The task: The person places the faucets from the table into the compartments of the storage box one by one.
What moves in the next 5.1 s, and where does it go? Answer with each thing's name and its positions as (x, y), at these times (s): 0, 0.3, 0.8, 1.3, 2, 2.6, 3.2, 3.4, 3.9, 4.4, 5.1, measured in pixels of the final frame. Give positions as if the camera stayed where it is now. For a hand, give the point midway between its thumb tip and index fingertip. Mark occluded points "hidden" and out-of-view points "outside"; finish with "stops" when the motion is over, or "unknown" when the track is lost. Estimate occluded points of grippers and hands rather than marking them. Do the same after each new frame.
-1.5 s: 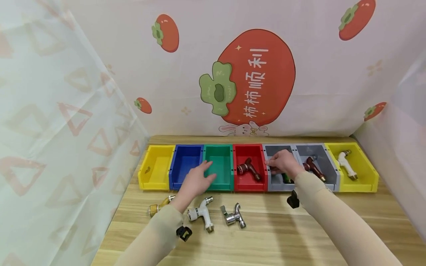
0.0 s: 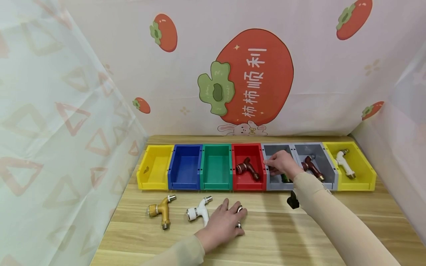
small chrome faucet: (236, 217) (236, 217) (235, 217) (234, 210) (226, 190) (222, 177) (220, 166) (219, 163) (215, 165) (219, 172) (219, 172)
left hand: (243, 225) (243, 225) (241, 223) (240, 216) (229, 194) (224, 184) (220, 173) (219, 170) (218, 168) (219, 181) (213, 216)

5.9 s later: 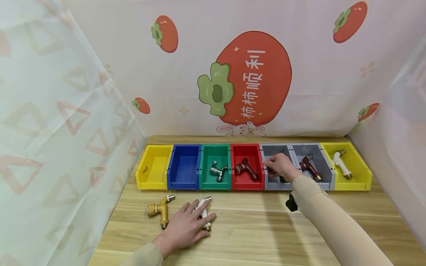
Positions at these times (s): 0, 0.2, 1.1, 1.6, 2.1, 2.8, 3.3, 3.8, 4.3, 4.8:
white plastic faucet: (201, 210) (201, 210) (195, 192) (187, 175) (186, 166) (186, 159) (186, 159) (188, 165) stops
left hand: (210, 226) (210, 225) (199, 208) (190, 190) (188, 181) (188, 174) (190, 173) (191, 174) (184, 179) (173, 198)

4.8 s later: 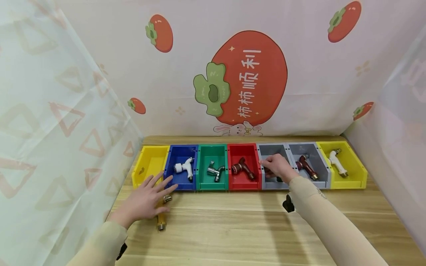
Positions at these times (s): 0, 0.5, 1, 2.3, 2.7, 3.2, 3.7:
yellow faucet: (160, 210) (160, 210) (159, 211) (150, 173) (150, 165) (150, 162) (154, 165)
left hand: (170, 199) (167, 220) (166, 222) (155, 185) (154, 176) (154, 173) (157, 176)

